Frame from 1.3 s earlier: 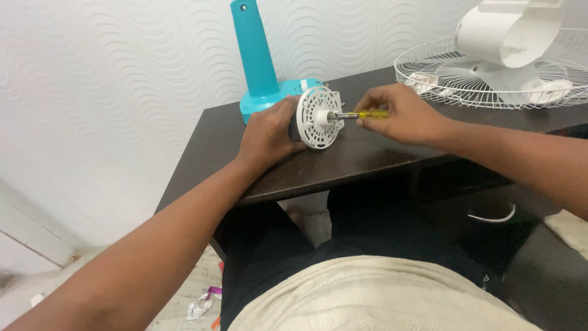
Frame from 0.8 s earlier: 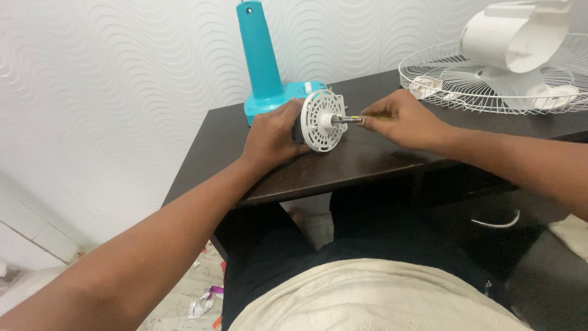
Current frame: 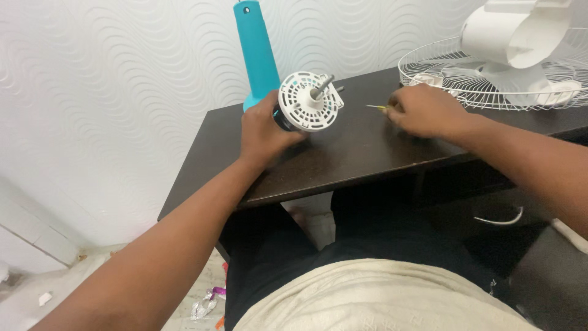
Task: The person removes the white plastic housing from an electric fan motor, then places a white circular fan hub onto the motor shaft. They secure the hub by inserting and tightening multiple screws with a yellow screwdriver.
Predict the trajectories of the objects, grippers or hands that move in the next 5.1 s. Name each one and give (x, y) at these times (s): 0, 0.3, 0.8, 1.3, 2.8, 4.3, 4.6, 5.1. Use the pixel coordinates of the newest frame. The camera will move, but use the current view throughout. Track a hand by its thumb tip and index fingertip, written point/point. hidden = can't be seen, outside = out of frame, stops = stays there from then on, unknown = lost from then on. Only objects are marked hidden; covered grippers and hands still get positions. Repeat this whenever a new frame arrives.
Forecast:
fan motor with white circular hub: (306, 103) (296, 93) (290, 96) (299, 101) (288, 101) stops
yellow screwdriver: (385, 109) (382, 121) stops
small metal screw: hidden hidden hidden (346, 54) (289, 101) (287, 96) stops
left hand: (309, 130)/(291, 98) (307, 119)/(284, 87) (305, 122)/(280, 88) (309, 129)/(281, 71) (315, 127)/(275, 71) (313, 122)/(269, 71) (312, 122)/(268, 73) (307, 124)/(264, 74)
right hand: (385, 113)/(393, 110) (387, 100)/(395, 93) (393, 101)/(389, 101) (350, 51)/(347, 47) (298, 102)/(295, 96) (293, 94)/(292, 89) (289, 97)/(289, 91) (304, 95)/(288, 91)

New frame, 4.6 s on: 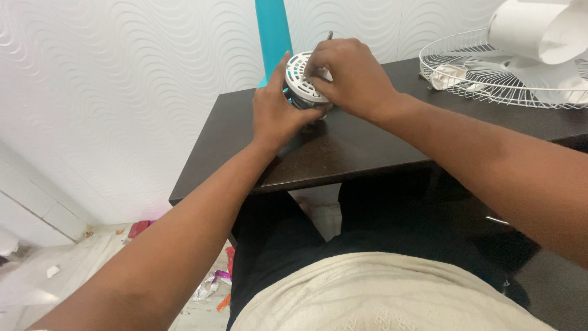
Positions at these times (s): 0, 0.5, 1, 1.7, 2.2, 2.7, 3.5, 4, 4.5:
fan motor with white circular hub: (304, 80) (303, 81) (312, 80) (329, 94) (331, 94) (336, 103) (331, 94) stops
yellow screwdriver: (400, 110) (400, 110) (400, 110) (361, 68) (357, 86) (363, 94) (358, 87) (358, 82) (348, 85)
small metal screw: (306, 79) (302, 78) (298, 79) (319, 95) (322, 99) (328, 109) (325, 98) stops
left hand: (330, 107)/(287, 53) (324, 109)/(283, 54) (325, 107)/(285, 53) (324, 127)/(310, 55) (327, 128)/(315, 54) (330, 134)/(327, 58) (329, 128)/(312, 50) stops
right hand: (308, 79)/(308, 73) (324, 78)/(308, 72) (403, 107)/(414, 97) (372, 78)/(361, 63) (369, 93)/(363, 80) (363, 105)/(373, 85) (357, 100)/(372, 79) (356, 95)/(363, 72) (353, 90)/(368, 78)

